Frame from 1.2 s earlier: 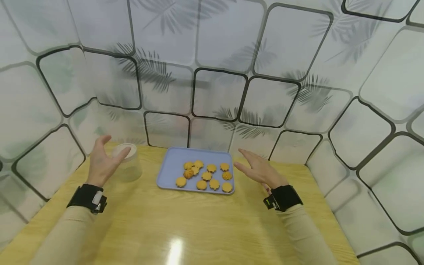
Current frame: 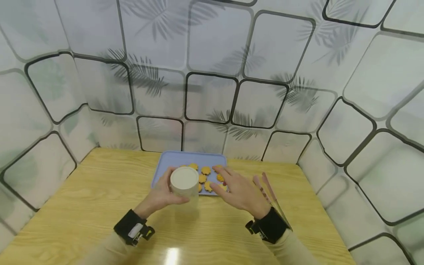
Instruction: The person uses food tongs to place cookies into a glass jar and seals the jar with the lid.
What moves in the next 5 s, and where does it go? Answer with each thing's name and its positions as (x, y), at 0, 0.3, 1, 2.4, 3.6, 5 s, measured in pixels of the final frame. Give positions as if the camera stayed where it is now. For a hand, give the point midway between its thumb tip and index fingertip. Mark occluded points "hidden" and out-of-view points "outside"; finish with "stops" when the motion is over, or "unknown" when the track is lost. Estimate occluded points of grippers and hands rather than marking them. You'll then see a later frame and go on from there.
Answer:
clear glass jar: (186, 194) (198, 200) (199, 203) (202, 203) (205, 201) (205, 201)
round white jar lid: (184, 179) (199, 189) (202, 194) (207, 191) (232, 210) (232, 210)
pink food tongs: (272, 200) (272, 200) (272, 200) (272, 200) (272, 200) (234, 178)
left hand: (186, 184) (201, 196) (208, 199) stops
right hand: (212, 177) (198, 188) (197, 194) (201, 196) (256, 191) (246, 196)

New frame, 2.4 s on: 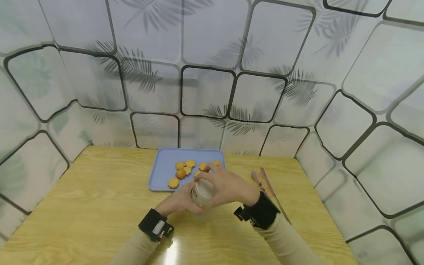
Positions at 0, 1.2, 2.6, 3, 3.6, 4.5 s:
round white jar lid: (205, 189) (231, 208) stops
pink food tongs: (272, 194) (272, 194) (235, 181) (216, 164) (220, 164) (226, 172)
right hand: (199, 194) (255, 187) (245, 192) (242, 193) (240, 192) (236, 193)

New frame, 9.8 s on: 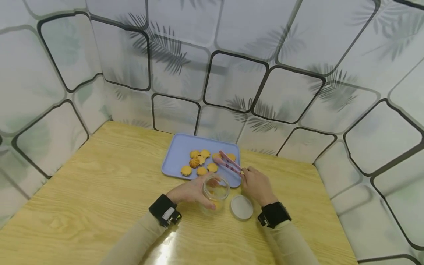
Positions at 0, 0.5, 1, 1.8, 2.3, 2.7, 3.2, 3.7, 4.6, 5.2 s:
pink food tongs: (234, 167) (246, 192) (233, 177) (250, 188) (218, 177) (240, 184) (224, 173) (212, 167) (237, 185) (204, 173)
golden flower-shaped cookie: (216, 157) (216, 176) hidden hidden hidden hidden hidden hidden hidden hidden
golden flower-shaped cookie: (213, 167) (213, 167) (213, 167) (215, 192) hidden hidden hidden hidden hidden hidden
golden flower-shaped cookie: (202, 171) (202, 171) (202, 171) (202, 171) (202, 171) (216, 167) hidden hidden hidden hidden
golden flower-shaped cookie: (201, 160) (201, 160) (201, 160) (201, 160) (201, 160) (201, 160) (201, 160) (197, 160) (215, 171) hidden
left hand: (219, 192) (217, 191) (219, 192) (218, 193) (221, 193) (215, 194) (214, 194) stops
right hand: (241, 173) (255, 199) (240, 186) (255, 195) (230, 188) (247, 193) (232, 180) (221, 173) (243, 195) (214, 182)

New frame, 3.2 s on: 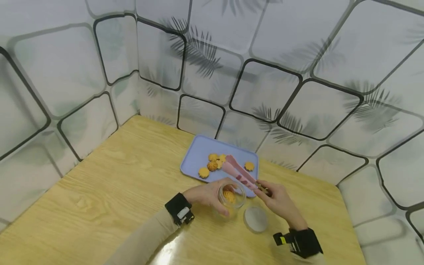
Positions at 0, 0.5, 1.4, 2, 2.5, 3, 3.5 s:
pink food tongs: (245, 179) (232, 172) (258, 193) (224, 177) (243, 176) (247, 177) (223, 164)
golden flower-shaped cookie: (219, 163) (217, 163) (234, 176) hidden hidden hidden hidden
golden flower-shaped cookie: (204, 172) (204, 172) (204, 172) (204, 172) (223, 159) hidden hidden
right hand: (253, 187) (241, 179) (264, 204) (234, 187) (251, 188) (255, 184) (230, 170)

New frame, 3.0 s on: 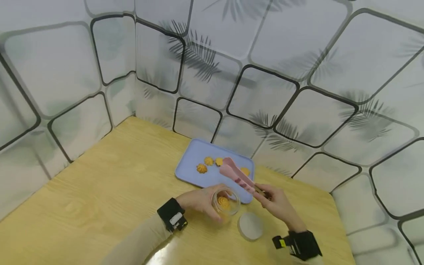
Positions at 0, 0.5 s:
pink food tongs: (244, 182) (219, 169)
right hand: (252, 189) (226, 175)

